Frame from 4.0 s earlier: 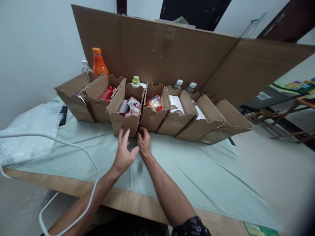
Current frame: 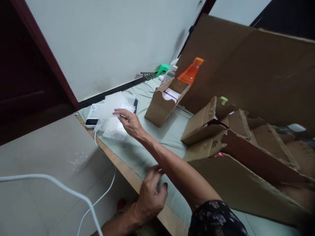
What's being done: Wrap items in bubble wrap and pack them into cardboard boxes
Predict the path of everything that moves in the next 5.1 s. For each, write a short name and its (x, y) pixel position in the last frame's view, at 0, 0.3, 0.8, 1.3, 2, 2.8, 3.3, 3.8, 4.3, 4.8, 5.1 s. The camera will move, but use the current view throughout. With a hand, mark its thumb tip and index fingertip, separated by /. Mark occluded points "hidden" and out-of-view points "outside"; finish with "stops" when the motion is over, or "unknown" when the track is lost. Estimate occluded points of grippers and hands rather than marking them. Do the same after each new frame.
bubble wrap strip: (116, 121) (149, 162) outside (197, 197) (185, 184) (190, 187) (189, 190) (187, 190) (194, 210) outside hidden
left hand: (163, 184)/(167, 170) (124, 154)/(144, 148) (178, 192)/(172, 180) (177, 152)/(168, 135) (162, 189)/(159, 167) (162, 192)/(163, 179) (165, 193)/(168, 182) (163, 191)/(167, 182) (175, 208)/(165, 183) (194, 230)/(180, 205) (194, 214)/(185, 196)
right hand: (119, 118)/(111, 117) (178, 170)/(165, 168) outside outside/(176, 233) (200, 213)/(198, 201) (183, 212)/(178, 199) (178, 207)/(176, 193) (179, 201)/(177, 187) (180, 204)/(174, 193) outside/(197, 223) outside

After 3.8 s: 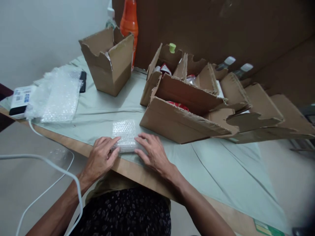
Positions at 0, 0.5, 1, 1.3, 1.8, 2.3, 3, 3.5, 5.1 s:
cardboard box with red snack bags: (185, 113) (185, 113) (185, 113) (185, 113) (185, 113) (185, 113) (172, 128) (175, 141) (127, 91)
bubble wrap strip: (124, 136) (123, 148) (142, 165) (290, 130) (209, 115) (210, 122) (205, 146) stops
left hand: (118, 147)/(122, 138) (120, 154)/(121, 141) (135, 163)/(134, 152) (135, 152)/(135, 144) (144, 152)/(142, 149) (148, 144)/(148, 140) (145, 139)/(139, 121) (141, 141)/(137, 123) unknown
right hand: (134, 149)/(132, 140) (130, 151)/(127, 145) (142, 172)/(141, 158) (251, 149)/(256, 126) (201, 116)/(197, 115) (202, 121)/(197, 121) (187, 152)/(186, 144) (193, 172)/(194, 165) (137, 133)/(142, 112)

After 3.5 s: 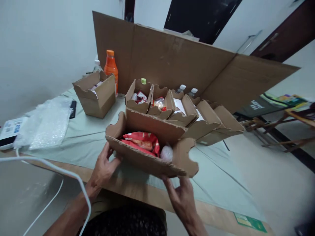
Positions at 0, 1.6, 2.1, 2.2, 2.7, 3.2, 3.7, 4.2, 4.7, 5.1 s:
cardboard box with red snack bags: (148, 147) (110, 113) (111, 107) (112, 102) (116, 98) stops
cardboard box with white and purple packs: (96, 94) (96, 94) (96, 94) (96, 94) (96, 94) (93, 91) (82, 103) (122, 147) (151, 129) (157, 126)
right hand: (165, 170)/(166, 165) (121, 147)/(125, 128) (121, 148)/(123, 131) (122, 148)/(123, 132) (124, 147)/(121, 136) (97, 104)/(94, 91) (88, 111)/(85, 114) (166, 151)/(166, 134) (165, 150)/(169, 138) (168, 151)/(167, 144)

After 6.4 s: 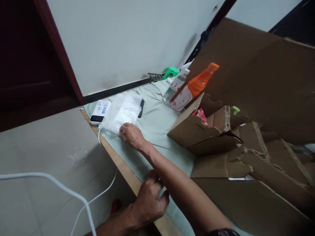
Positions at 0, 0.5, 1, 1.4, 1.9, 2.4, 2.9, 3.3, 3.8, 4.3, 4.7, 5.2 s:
bubble wrap strip: (123, 115) (134, 117) outside outside outside outside outside outside outside outside outside outside
left hand: (164, 192)/(173, 182) (162, 189)/(166, 171) (167, 180)/(167, 178) (185, 203)/(177, 188) (207, 234)/(198, 216) (207, 231)/(200, 203) (200, 230)/(197, 225) (188, 210)/(179, 195) (203, 227)/(190, 198) (191, 217)/(180, 185) outside/(189, 200) outside
right hand: (121, 133)/(119, 135) (149, 127)/(147, 129) outside outside outside outside outside outside outside outside outside unknown

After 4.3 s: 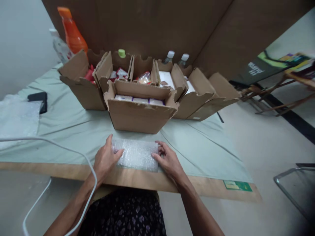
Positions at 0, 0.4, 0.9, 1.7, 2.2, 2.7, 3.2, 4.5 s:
cardboard box with white and purple packs: (140, 108) (140, 108) (140, 108) (140, 108) (140, 108) (104, 137) (131, 141) (46, 100)
bubble wrap strip: (135, 155) (137, 156) (140, 105) (148, 98) (142, 100) stops
left hand: (120, 148)/(109, 136) (124, 151)/(115, 140) (111, 111)/(106, 104) (136, 101)/(127, 107) (109, 106)/(104, 93) (84, 142)/(75, 131) (103, 149)/(98, 135) (39, 128)/(26, 118)
right hand: (153, 153)/(154, 143) (162, 157)/(161, 144) (186, 107)/(187, 97) (164, 96)/(167, 102) (181, 115)/(179, 108) (138, 144)/(139, 130) (160, 171)/(165, 155) (90, 143)/(84, 130)

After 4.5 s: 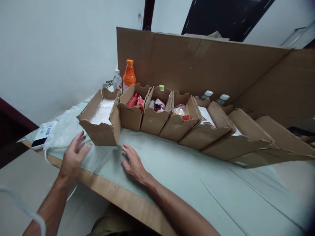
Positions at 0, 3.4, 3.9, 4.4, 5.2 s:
cardboard box with red packets and padding: (281, 141) (281, 141) (292, 157) (288, 155) outside
right hand: (120, 162)/(118, 148) (275, 170)/(278, 169) (267, 169)/(261, 159) (266, 167)/(258, 159) outside/(309, 196)

